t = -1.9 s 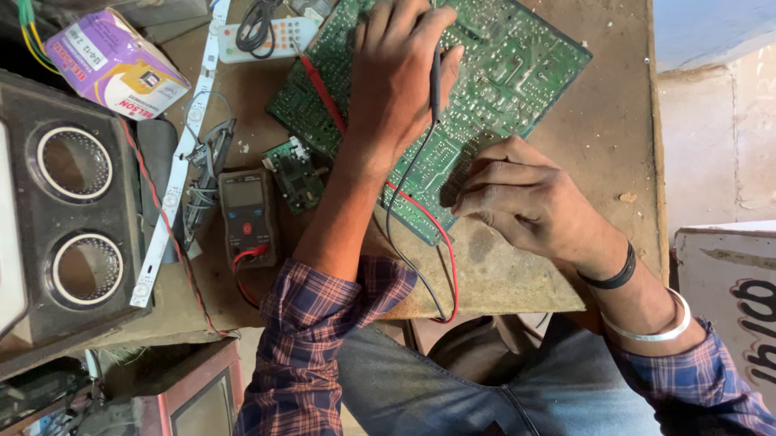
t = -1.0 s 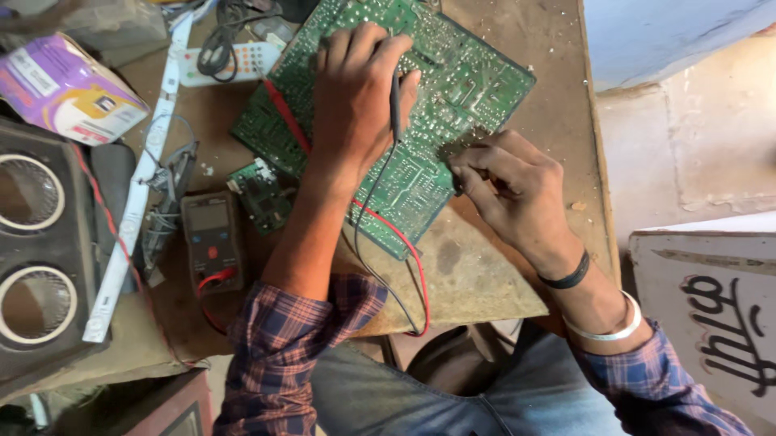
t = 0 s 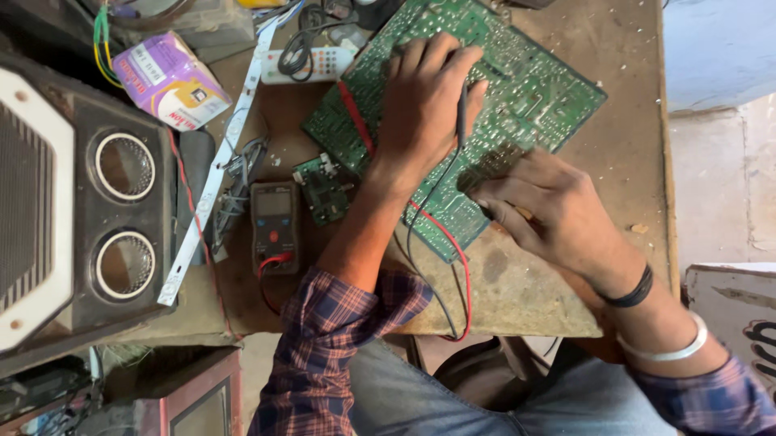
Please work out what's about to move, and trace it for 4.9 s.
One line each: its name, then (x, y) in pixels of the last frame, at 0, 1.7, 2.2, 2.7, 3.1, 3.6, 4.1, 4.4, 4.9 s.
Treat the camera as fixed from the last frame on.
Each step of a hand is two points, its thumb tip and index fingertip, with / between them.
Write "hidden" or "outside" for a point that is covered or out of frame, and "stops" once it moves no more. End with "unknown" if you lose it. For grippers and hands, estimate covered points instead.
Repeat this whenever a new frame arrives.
black multimeter probe: (462, 108) (399, 72) (396, 82) (393, 93) (391, 102) (413, 100) (430, 116) (433, 120) (439, 119)
left hand: (484, 83)/(478, 48) (423, 64)/(418, 34) unknown
right hand: (487, 205)/(483, 195) (478, 199)/(480, 171) (550, 117)/(554, 104) (538, 129)/(534, 119) (538, 143)/(536, 131) (551, 139)/(548, 127) (551, 146)/(551, 130) (549, 149)/(552, 132) (568, 150)/(566, 126)

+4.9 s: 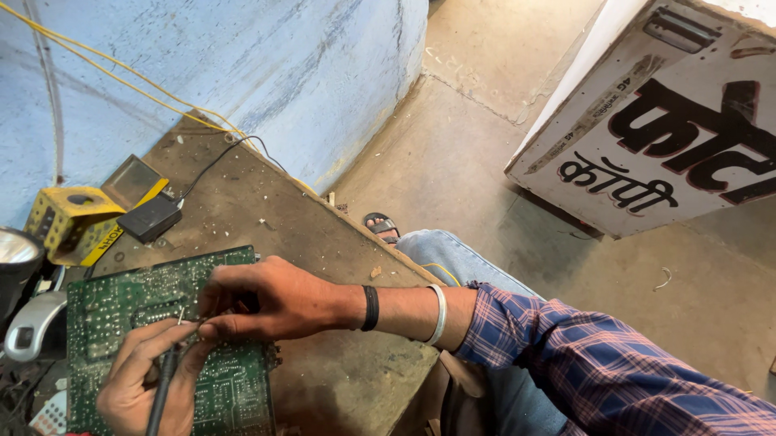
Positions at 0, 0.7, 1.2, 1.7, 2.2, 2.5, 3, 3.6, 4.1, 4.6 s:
black multimeter probe: (162, 388) (166, 403) (152, 384) (150, 385) (148, 388) stops
left hand: (209, 340)/(192, 326) (195, 335)/(186, 320) (138, 344)/(137, 328) (134, 350)/(138, 340) (131, 351)/(136, 341) (129, 352)/(135, 342) (127, 353)/(131, 343) stops
right hand: (215, 336)/(210, 315) (247, 339)/(216, 324) (254, 391)/(223, 399) (249, 395)/(221, 408) (247, 400)/(217, 413) (244, 397)/(217, 412) (243, 390)/(217, 415) (246, 386)/(223, 410) stops

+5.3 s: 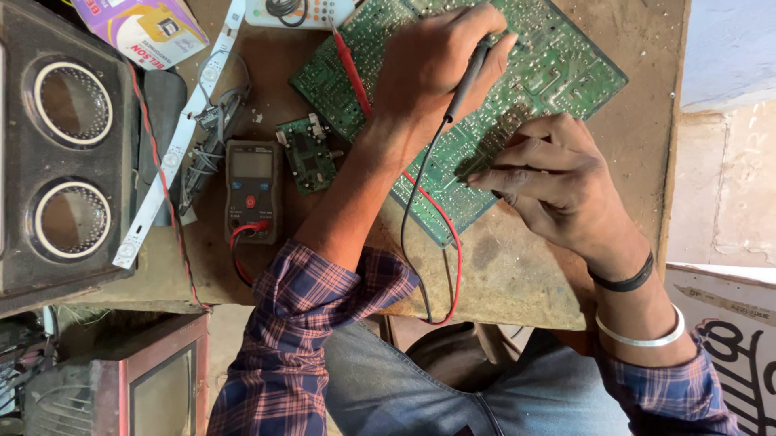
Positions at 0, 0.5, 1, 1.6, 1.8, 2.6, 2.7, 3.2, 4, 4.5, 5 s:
black multimeter probe: (468, 78) (467, 81) (470, 81) (470, 80) (471, 81) (470, 85) (469, 84) (469, 84) (471, 84) (480, 113) (466, 109)
left hand: (513, 35)/(494, 34) (512, 34)/(494, 35) (513, 36)/(496, 34) (514, 36)/(497, 35) (515, 37)/(497, 36) (514, 41)/(496, 38) (514, 42)/(496, 39) (514, 43)/(495, 40) (529, 43)/(513, 38) (559, 118)/(575, 87) (553, 101)/(559, 90)
right hand: (499, 193)/(481, 177) (504, 184)/(478, 175) (503, 186)/(479, 177) (499, 189)/(485, 180) (497, 188)/(487, 177) (503, 194)/(494, 181) (502, 194)/(493, 183) (503, 193)/(490, 183) (557, 147)/(555, 142) (580, 122)/(595, 102) (587, 121)/(596, 107)

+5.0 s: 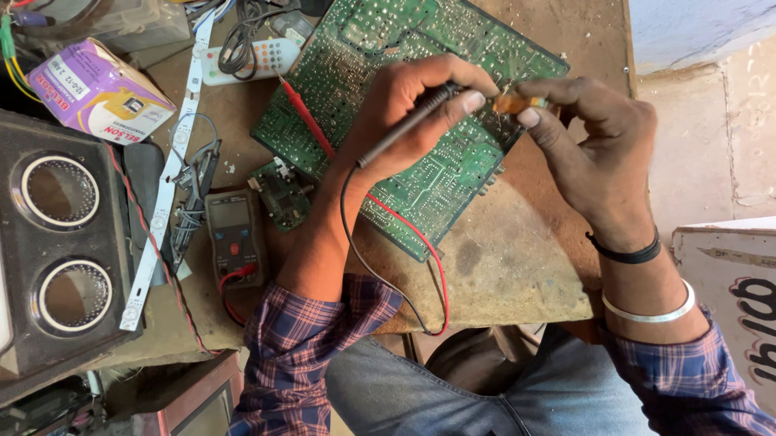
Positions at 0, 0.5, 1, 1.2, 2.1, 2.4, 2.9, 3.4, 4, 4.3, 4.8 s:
black multimeter probe: (406, 125) (365, 91) (359, 88) (376, 85) (393, 68) stops
small orange metal blade tool: (518, 104) (516, 127) (516, 129) (518, 144) (520, 139) (522, 142) (517, 147) (522, 146) (517, 143) (519, 144) (525, 132)
left hand: (483, 101)/(489, 88) (386, 35)/(442, 28) (427, 38)/(416, 58) (445, 42)/(429, 46) (441, 38)/(436, 15) (446, 39)/(439, 16) (448, 43)/(442, 15) (448, 42)/(440, 18) stops
right hand: (523, 111)/(529, 96) (500, 135)/(503, 125) (498, 136)/(499, 127) (495, 144)/(495, 131) (494, 126)/(508, 127) (496, 126)/(510, 129) (491, 130)/(501, 131) (493, 129)/(502, 127) (487, 128)/(498, 131) (491, 130)/(498, 128) (493, 126)/(507, 127)

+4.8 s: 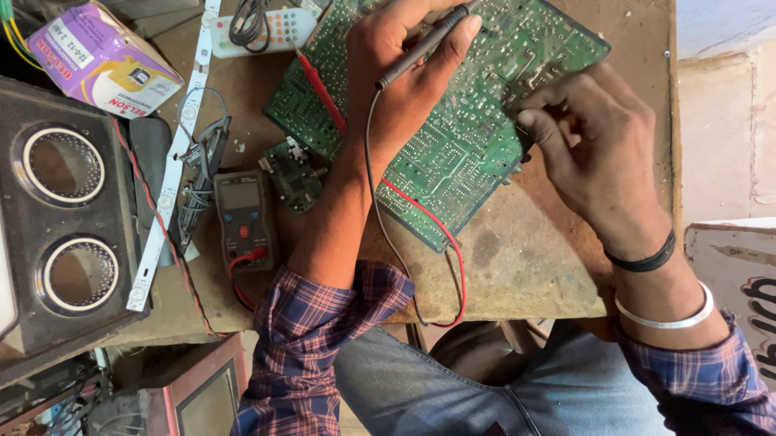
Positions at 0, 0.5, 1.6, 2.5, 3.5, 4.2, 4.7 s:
small orange metal blade tool: (555, 119) (545, 129) (553, 133) (554, 127) (554, 136) (549, 141) (544, 138)

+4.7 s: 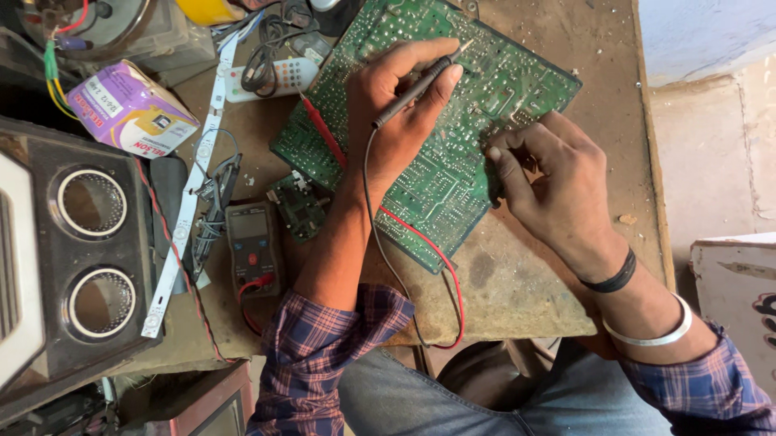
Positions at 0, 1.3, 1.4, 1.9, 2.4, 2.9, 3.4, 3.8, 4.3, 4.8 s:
right hand: (501, 149)/(508, 146) (508, 144)/(512, 144) (504, 146)/(509, 146) (506, 144)/(512, 144) (503, 144)/(507, 145) (501, 145)/(509, 147) (502, 145)/(508, 145) (505, 146)/(507, 146) (503, 150)/(503, 148) (540, 165)/(499, 160)

